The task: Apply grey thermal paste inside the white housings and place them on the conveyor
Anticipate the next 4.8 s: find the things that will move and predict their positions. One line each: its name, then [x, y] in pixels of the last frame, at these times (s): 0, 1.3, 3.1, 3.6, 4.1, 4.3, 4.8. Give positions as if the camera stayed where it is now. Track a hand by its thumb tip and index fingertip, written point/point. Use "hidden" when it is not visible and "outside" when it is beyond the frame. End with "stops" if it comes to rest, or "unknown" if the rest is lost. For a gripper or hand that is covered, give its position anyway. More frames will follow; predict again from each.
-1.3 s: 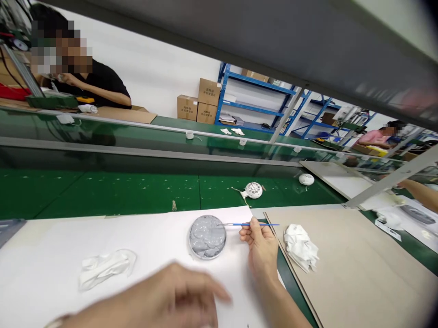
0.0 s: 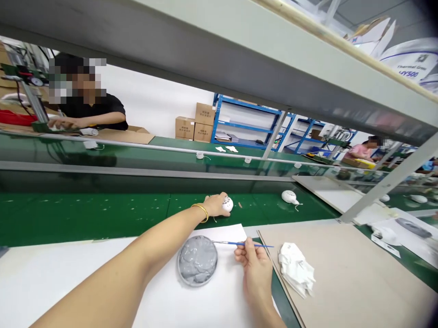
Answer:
thin blue paintbrush: [243, 243] [212, 289] hidden [240, 249] [248, 245] stops
round white plastic housing: [227, 204] [158, 318] outside hidden hidden hidden hidden
round white plastic housing: [289, 197] [289, 197] [289, 197] [289, 197] [289, 197] [289, 197] [232, 194]
left hand: [229, 207]/[227, 199] outside/[163, 297] outside unknown
right hand: [247, 238]/[245, 244] [213, 282]/[211, 283] unknown

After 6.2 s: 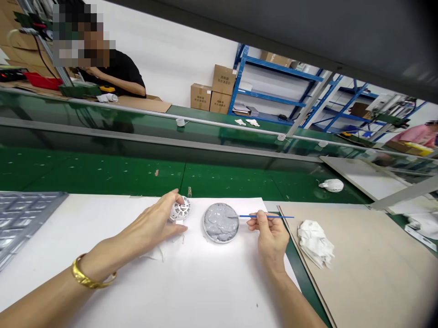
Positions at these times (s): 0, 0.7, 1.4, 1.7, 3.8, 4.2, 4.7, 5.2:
thin blue paintbrush: [261, 217] [261, 215] [241, 240] [236, 245] [265, 215] [261, 214] [264, 212] [259, 214]
round white plastic housing: [180, 210] [176, 213] [169, 263] [166, 264] outside stops
left hand: [185, 225]/[182, 208] [179, 220]/[180, 199] [186, 271]/[187, 237] [184, 276]/[187, 240] unknown
right hand: [261, 212]/[259, 214] [264, 210]/[261, 214] [244, 237]/[240, 237] [237, 245]/[234, 242] [260, 213]/[258, 212] [258, 213]/[255, 212] [266, 207]/[265, 211] [266, 207]/[262, 213]

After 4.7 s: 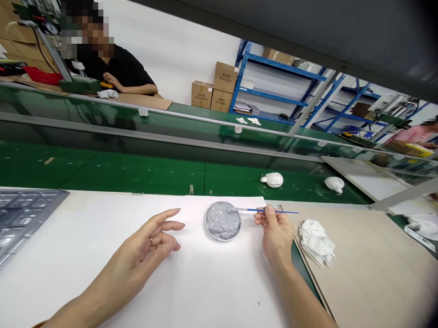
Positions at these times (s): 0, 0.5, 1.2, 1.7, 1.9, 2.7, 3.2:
thin blue paintbrush: [266, 210] [261, 212] [266, 212] [263, 214] [261, 213] [248, 222] [233, 230]
round white plastic housing: [274, 179] [274, 179] [260, 177] [250, 176] [223, 162] [186, 247] [182, 248]
left hand: [173, 239]/[175, 213] [229, 186]/[235, 176] [261, 180]/[256, 177] [250, 177]/[245, 174] [228, 172]/[217, 159] [189, 259]/[190, 226] [190, 261]/[192, 229]
right hand: [268, 206]/[266, 210] [268, 206]/[264, 212] [271, 207]/[267, 211] [267, 207]/[264, 212] [266, 207]/[264, 214] [254, 214]/[251, 222] [234, 222]/[233, 229]

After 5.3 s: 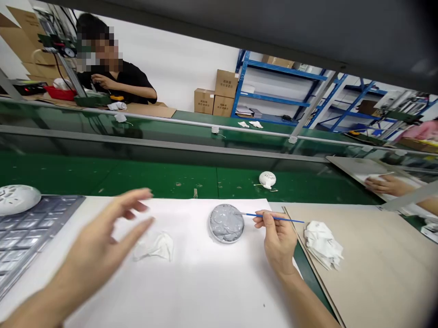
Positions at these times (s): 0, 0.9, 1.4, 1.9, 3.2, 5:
thin blue paintbrush: [270, 218] [261, 216] [266, 216] [266, 216] [257, 245] hidden
round white plastic housing: [267, 179] [267, 179] [251, 175] [230, 169] [203, 265] outside
left hand: [161, 230]/[163, 206] [202, 204]/[206, 197] [252, 186]/[255, 172] [234, 173]/[231, 166] [217, 291]/[211, 242] [14, 202]/outside
right hand: [267, 215]/[265, 215] [266, 211]/[264, 214] [270, 211]/[267, 214] [272, 212]/[269, 215] [263, 239]/[257, 242] unknown

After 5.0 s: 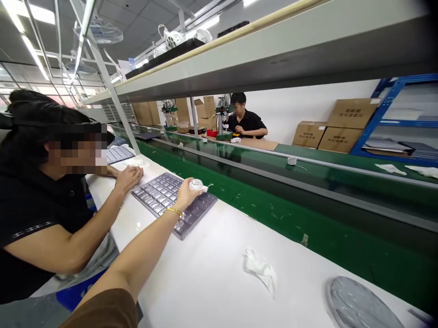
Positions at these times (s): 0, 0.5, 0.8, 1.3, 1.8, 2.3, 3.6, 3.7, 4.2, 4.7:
round white plastic housing: [196, 185] [205, 185] [213, 185] [213, 185] [213, 185] [213, 185] [213, 185] [213, 185] hidden hidden
round white plastic housing: outside outside outside outside outside outside [364, 214] [347, 205] [371, 273] [356, 327]

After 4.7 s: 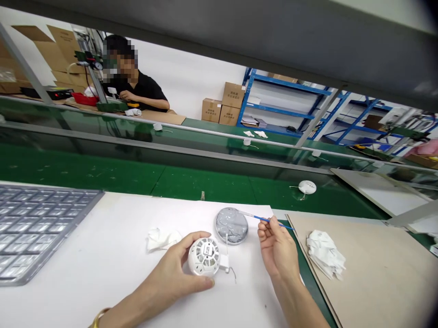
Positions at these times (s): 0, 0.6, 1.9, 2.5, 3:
thin blue paintbrush: [267, 220] [254, 247] hidden [274, 221] [270, 218]
round white plastic housing: [204, 257] [197, 254] [113, 205] [91, 196] [66, 185]
left hand: [212, 281]/[210, 237] [210, 278]/[210, 237] [138, 216]/[126, 192] unknown
right hand: [271, 217]/[269, 220] [254, 246]/[252, 244] unknown

